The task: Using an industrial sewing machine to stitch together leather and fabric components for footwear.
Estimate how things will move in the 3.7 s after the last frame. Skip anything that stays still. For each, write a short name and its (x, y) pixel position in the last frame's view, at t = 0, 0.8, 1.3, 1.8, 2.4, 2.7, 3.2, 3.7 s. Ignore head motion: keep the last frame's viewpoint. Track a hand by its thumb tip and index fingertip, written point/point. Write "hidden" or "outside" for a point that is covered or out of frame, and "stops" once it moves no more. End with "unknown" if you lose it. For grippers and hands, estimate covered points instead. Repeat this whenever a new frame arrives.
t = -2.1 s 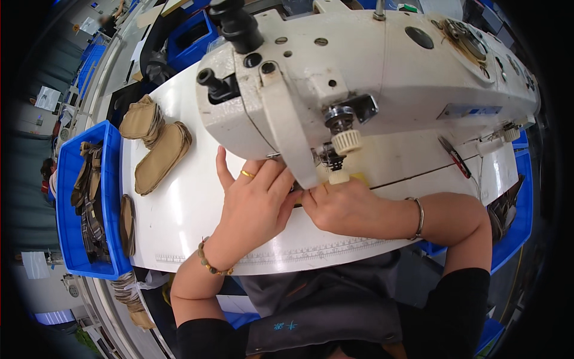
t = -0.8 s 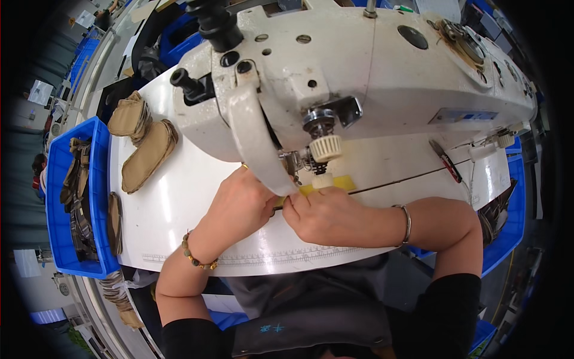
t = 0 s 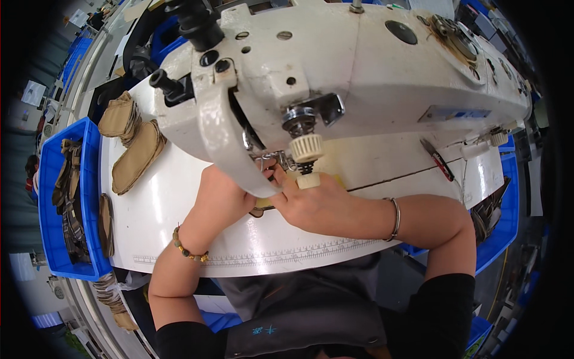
plaid slipper with tan sole: (267, 174) (212, 166) (209, 156) (199, 145) (198, 149) (199, 157) (203, 160) (201, 169)
left hand: (265, 175)/(267, 169) (265, 183)/(269, 166) (254, 184)/(261, 166) (253, 181)/(264, 165) (257, 183)/(265, 167) (259, 176)/(264, 166) (258, 184)/(265, 165) (261, 187)/(270, 168)
right hand: (288, 201)/(288, 196) (288, 197)/(285, 188) (296, 177)/(296, 174) (294, 178)/(290, 168) (301, 182)/(287, 167) (298, 183)/(286, 167) (293, 180)/(285, 170) (294, 204)/(299, 201)

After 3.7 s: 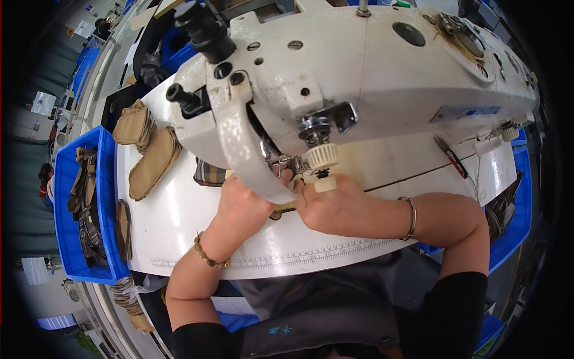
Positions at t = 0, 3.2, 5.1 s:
right hand: (311, 206)/(315, 204) (393, 203)/(395, 196) (401, 204)/(400, 197)

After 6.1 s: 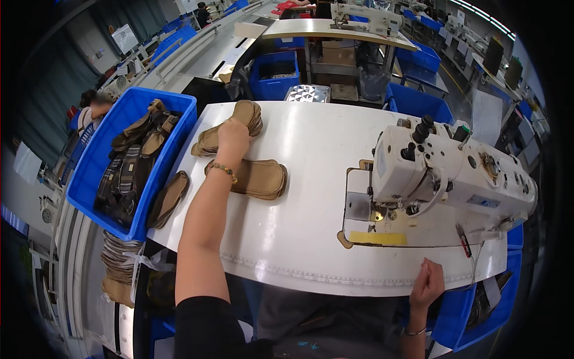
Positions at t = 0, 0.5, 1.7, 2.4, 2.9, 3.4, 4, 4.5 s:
plaid fabric slipper upper: (168, 199) (168, 199) (168, 199) (170, 194) (257, 264) (319, 318) (339, 308) (333, 302)
single tan sole piece: hidden hidden (276, 174) (336, 240) (342, 244) stops
tall stack of tan soles: (228, 129) (201, 129) stops
left hand: (247, 143)/(240, 128) (224, 136)/(219, 127) (274, 178)/(270, 177) (175, 205)/(169, 200) (229, 258)/(230, 264) (268, 240)/(275, 264) (331, 304)/(327, 291) (326, 293)/(320, 291)
right hand: (427, 265)/(427, 260) (426, 266)/(425, 261) (422, 265)/(422, 259) (349, 284)/(362, 253) (335, 297)/(350, 259) (312, 334)/(310, 321) (345, 295)/(342, 298) (358, 286)/(364, 285)

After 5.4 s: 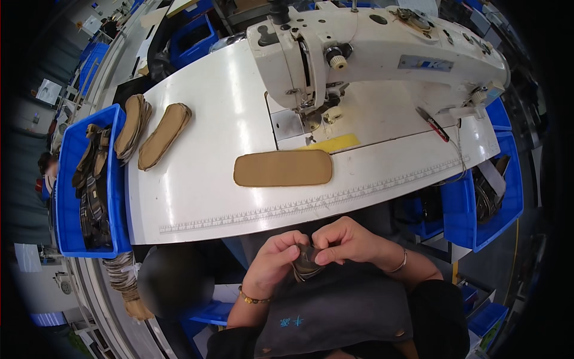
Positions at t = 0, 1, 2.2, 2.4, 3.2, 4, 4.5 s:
plaid fabric slipper upper: (306, 259) (261, 253) (259, 154) (260, 152) (263, 154) stops
single tan sole piece: (283, 168) (283, 167) (228, 153) stops
left hand: (298, 247)/(304, 247) (262, 243)/(262, 243) (290, 137)/(289, 133) (292, 134)/(291, 133) (295, 138)/(291, 134) (295, 139)/(288, 137) (292, 138)/(286, 135)
right hand: (316, 262)/(333, 258) (326, 216)/(326, 195) (312, 168)/(313, 165) (315, 156)/(311, 152) (320, 170)/(309, 157) stops

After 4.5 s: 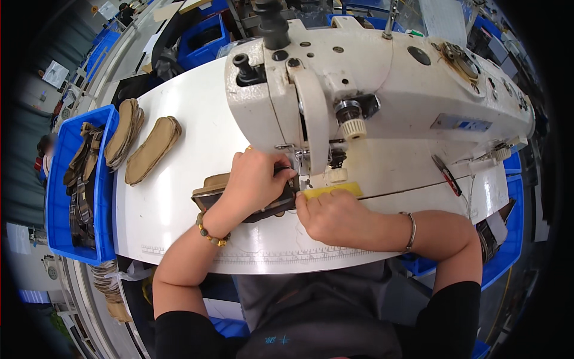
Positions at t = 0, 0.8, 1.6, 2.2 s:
plaid fabric slipper upper: (251, 202) (259, 179) (252, 171) (251, 169)
single tan sole piece: (218, 181) (225, 160) (216, 157) (216, 154)
left hand: (289, 174)/(282, 168) (288, 141)/(296, 129) (291, 176)/(297, 161) (290, 168)/(293, 158)
right hand: (316, 216)/(303, 197) (323, 192)/(318, 183) (310, 169)/(311, 170) (312, 176)/(308, 168)

